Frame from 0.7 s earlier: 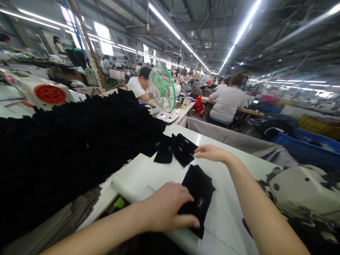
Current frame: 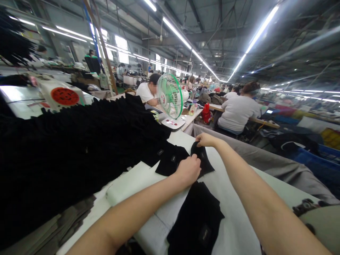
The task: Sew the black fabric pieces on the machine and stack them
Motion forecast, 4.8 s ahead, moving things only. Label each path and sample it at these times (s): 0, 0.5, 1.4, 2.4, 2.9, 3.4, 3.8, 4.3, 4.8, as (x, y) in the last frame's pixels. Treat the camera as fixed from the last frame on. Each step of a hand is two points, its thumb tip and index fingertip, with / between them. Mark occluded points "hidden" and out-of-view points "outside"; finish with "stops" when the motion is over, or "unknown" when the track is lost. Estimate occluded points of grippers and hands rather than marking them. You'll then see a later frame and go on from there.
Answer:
stack of black fabric pieces: (197, 221) (197, 221) (197, 221) (197, 221) (191, 197) (177, 160) (178, 163) stops
black fabric piece with label: (202, 158) (189, 162) (171, 167) (186, 167) hidden hidden hidden hidden hidden
left hand: (199, 167)/(197, 165) (181, 148)/(181, 150) (165, 168)/(164, 166) (173, 172)/(168, 160) (212, 235)/(215, 209) (210, 190)/(208, 171) unknown
right hand: (193, 145)/(194, 143) (197, 145)/(196, 143) (169, 149)/(172, 147) (204, 148)/(205, 138) (216, 189)/(218, 180) outside unknown

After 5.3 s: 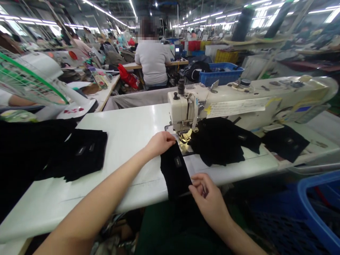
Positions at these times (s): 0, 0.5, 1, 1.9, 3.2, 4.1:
black fabric piece with label: (175, 171) (176, 168) (176, 164) (176, 163) (174, 142) (168, 126)
left hand: (174, 143)/(176, 145) (177, 144)/(179, 144) (179, 141)/(180, 141) (177, 141)/(180, 140) (183, 170)/(187, 164) (177, 145)/(181, 143)
right hand: (191, 185)/(190, 182) (198, 184)/(187, 179) (194, 183)/(188, 179) (194, 181)/(187, 179) (192, 166)/(185, 162) (196, 170)/(187, 164)

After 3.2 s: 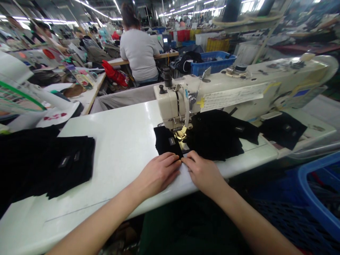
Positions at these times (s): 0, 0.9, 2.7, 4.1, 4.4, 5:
stack of black fabric pieces: (68, 164) (68, 164) (64, 172) (69, 176) (70, 176) (47, 223)
black fabric piece with label: (167, 142) (160, 125) hidden hidden hidden hidden
left hand: (180, 172)/(184, 164) (172, 144)/(176, 141) (45, 169)/(29, 161) (49, 175)/(40, 172) (47, 176)/(41, 174) outside
right hand: (190, 165)/(182, 162) (194, 169)/(184, 163) (167, 184)/(160, 181) (74, 167)/(82, 164) (59, 171)/(76, 173) (17, 246)/(51, 219)

